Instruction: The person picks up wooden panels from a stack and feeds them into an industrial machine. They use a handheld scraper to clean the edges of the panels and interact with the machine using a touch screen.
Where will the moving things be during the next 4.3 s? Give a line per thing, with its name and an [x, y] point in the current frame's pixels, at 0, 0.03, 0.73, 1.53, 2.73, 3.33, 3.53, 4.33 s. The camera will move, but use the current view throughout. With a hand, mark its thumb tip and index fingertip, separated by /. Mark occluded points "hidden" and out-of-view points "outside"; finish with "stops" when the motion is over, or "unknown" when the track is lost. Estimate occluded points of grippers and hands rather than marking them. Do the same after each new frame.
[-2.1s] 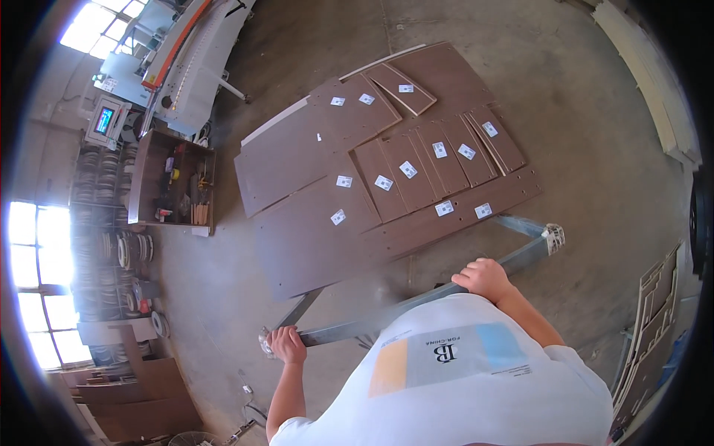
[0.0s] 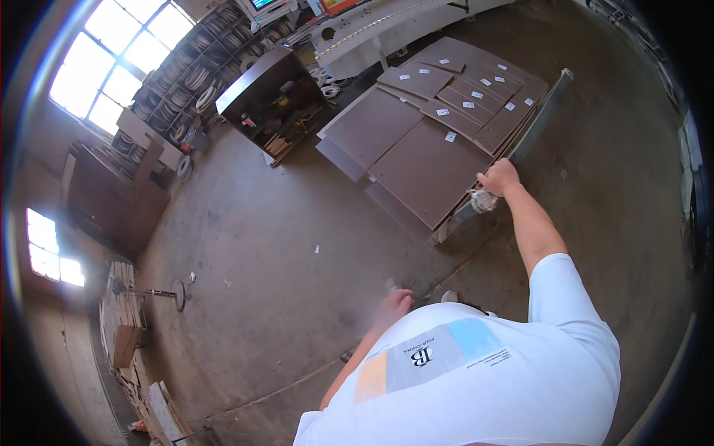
metal cart loaded with large boards: [441, 139] [445, 140] [403, 81] stops
metal air blow gun with hose: hidden hidden hidden hidden [263, 34] [249, 44] [266, 43] [359, 47]
left hand: [411, 297]/[413, 293] [412, 295]/[414, 291] [325, 219]/[329, 219] [274, 142]/[278, 147] [268, 58]/[269, 57] [251, 50]/[248, 51] [281, 63]/[280, 65] [362, 51]/[358, 55]
right hand: [480, 175]/[493, 181] [486, 174]/[499, 181] [446, 177]/[454, 179] [332, 108]/[336, 114] [323, 68]/[328, 73] [316, 69]/[320, 72] [339, 68]/[339, 71] [310, 151]/[311, 154]

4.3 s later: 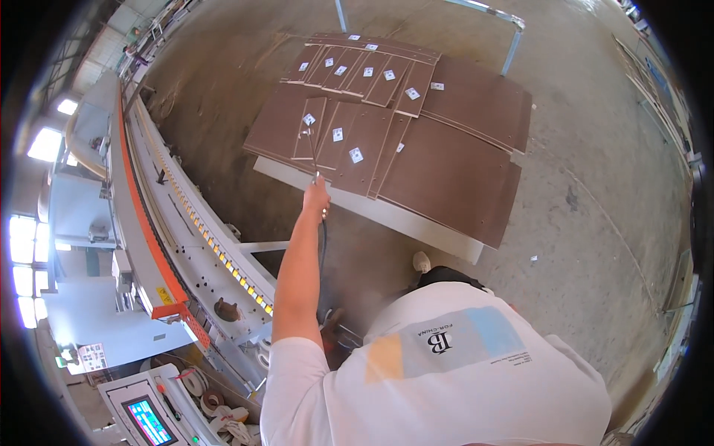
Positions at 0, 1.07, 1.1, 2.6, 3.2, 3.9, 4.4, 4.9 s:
wide brown panel: [361, 147] [361, 147] [361, 147] [361, 147] [374, 152] [294, 170] [241, 178] [216, 280]
metal air blow gun with hose: [317, 176] [310, 273] [318, 280] hidden hidden hidden hidden [199, 421]
left hand: [325, 172]/[330, 185] [317, 274]/[316, 284] [326, 282]/[323, 290] [228, 346]/[229, 346] [318, 265]/[314, 261] [256, 179]/[240, 170] [269, 276]/[253, 266] [264, 306]/[237, 304]
right hand: [493, 303]/[493, 304] [468, 249]/[472, 253] [466, 243]/[469, 248] [393, 188]/[403, 191] [396, 167]/[420, 167] [334, 197]/[337, 190] [273, 204]/[268, 193] [245, 284]/[247, 282]

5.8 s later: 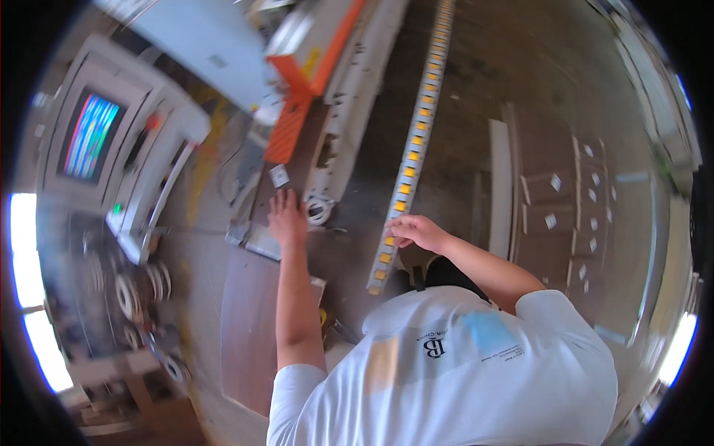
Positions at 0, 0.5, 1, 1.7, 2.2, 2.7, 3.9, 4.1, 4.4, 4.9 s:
wide brown panel: [292, 156] [328, 91] [328, 91] [328, 91] [328, 91] [328, 91] hidden hidden hidden hidden
small brown panel: [549, 220] [549, 220] [551, 216] [571, 188] [536, 159] [475, 143] [365, 93] [413, 66] outside outside
small brown panel: [549, 186] [549, 186] [549, 186] [549, 186] [549, 186] [549, 186] [549, 186] [549, 186] [549, 183] [549, 170]
left hand: [303, 203]/[291, 189] [333, 175]/[328, 155] [447, 274]/[448, 259] [492, 218]/[491, 196] [469, 190]/[458, 180] [428, 182]/[419, 187] [328, 154]/[305, 158] [327, 131]/[303, 137] [338, 114]/[316, 118] [467, 159]/[465, 156]
right hand: [396, 226]/[388, 225] [499, 254]/[499, 252] [530, 237]/[534, 207] [547, 229]/[549, 176] [558, 160]/[551, 117] [491, 123]/[486, 111] [514, 216]/[514, 217] [520, 211]/[524, 214] [529, 187]/[543, 205] [531, 179]/[532, 189]

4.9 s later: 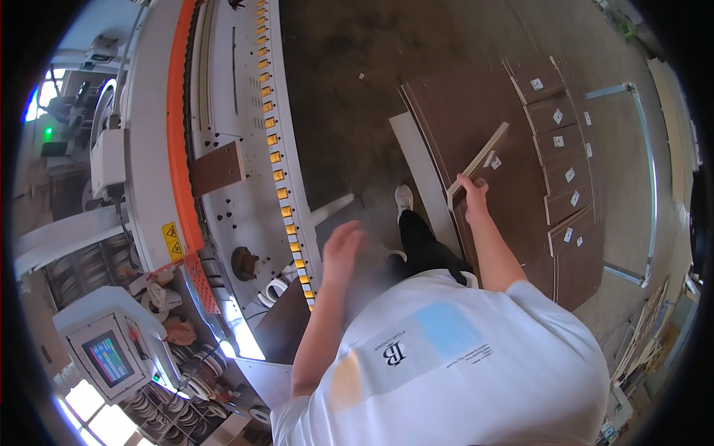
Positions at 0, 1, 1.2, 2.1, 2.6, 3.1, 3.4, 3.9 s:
small brown panel: [480, 164] [315, 310] [294, 307] [245, 319] [239, 254] [226, 201] [166, 28] [166, 28]
left hand: [355, 233]/[356, 222] [334, 296]/[324, 283] [318, 302]/[309, 289] [260, 299]/[252, 303] [247, 250]/[232, 256] [224, 218]/[228, 214] [321, 232]/[316, 219] [375, 290]/[374, 283]
right hand: [462, 177]/[473, 177] [329, 251]/[313, 224] [320, 228]/[310, 205] [407, 222]/[417, 214] [476, 240]/[477, 244] [473, 294]/[475, 298] [491, 283]/[490, 289] [546, 229]/[561, 242]

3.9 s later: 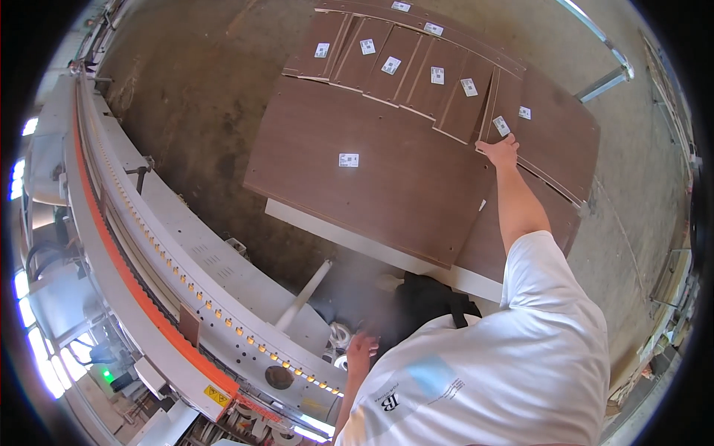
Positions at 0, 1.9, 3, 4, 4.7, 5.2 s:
small brown panel: [502, 111] [268, 345] [258, 346] [246, 352] [286, 400] [284, 402]
small brown panel: [465, 98] [285, 284] [302, 375] [136, 253] stops
left hand: [368, 339]/[367, 332] [290, 338]/[289, 321] [299, 390]/[301, 395] [266, 353]/[268, 340] [305, 379]/[308, 374] [298, 381]/[299, 387]
right hand: [481, 144]/[512, 135] [333, 309]/[324, 301] [292, 319]/[292, 307] [286, 317]/[286, 308] [314, 311]/[311, 301] [348, 265]/[346, 254]

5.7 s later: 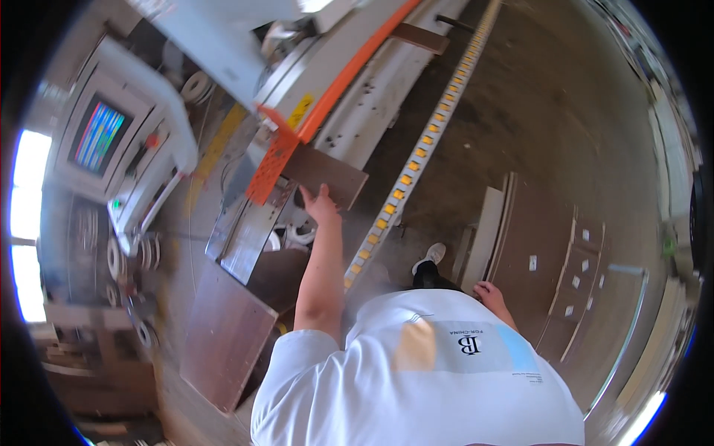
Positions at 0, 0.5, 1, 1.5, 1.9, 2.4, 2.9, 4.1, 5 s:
small brown panel: [325, 176] [344, 135] [425, 117] [425, 117] [425, 117] [425, 117] [425, 117] [425, 117] hidden
small grooved brown panel: [559, 331] [559, 331] [559, 331] [559, 331] [586, 302] [595, 293] [598, 283] [553, 235] [419, 201]
small grooved brown panel: [569, 309] [569, 309] [569, 309] [569, 309] [569, 309] [569, 309] [591, 274] hidden hidden
small grooved brown panel: [579, 273] [579, 273] [579, 273] [579, 273] [579, 273] [584, 259] [573, 260] hidden hidden
small grooved brown panel: [588, 234] [588, 234] [588, 234] [588, 234] [592, 229] [588, 254] [578, 254] [524, 230] [291, 219]
left hand: [323, 186]/[301, 184] [317, 154]/[317, 146] [492, 221]/[495, 215] [566, 214]/[572, 205] [572, 217]/[575, 207] [573, 240]/[569, 234] [562, 246]/[560, 232] [494, 226]/[491, 225] [304, 233]/[292, 229]
right hand: [475, 286]/[475, 283] [476, 307]/[477, 305] [535, 308]/[535, 311] [546, 302]/[548, 311] [549, 306]/[548, 313] [558, 297]/[553, 301] [564, 277]/[556, 286] [520, 250]/[512, 245] [469, 202]/[459, 202]

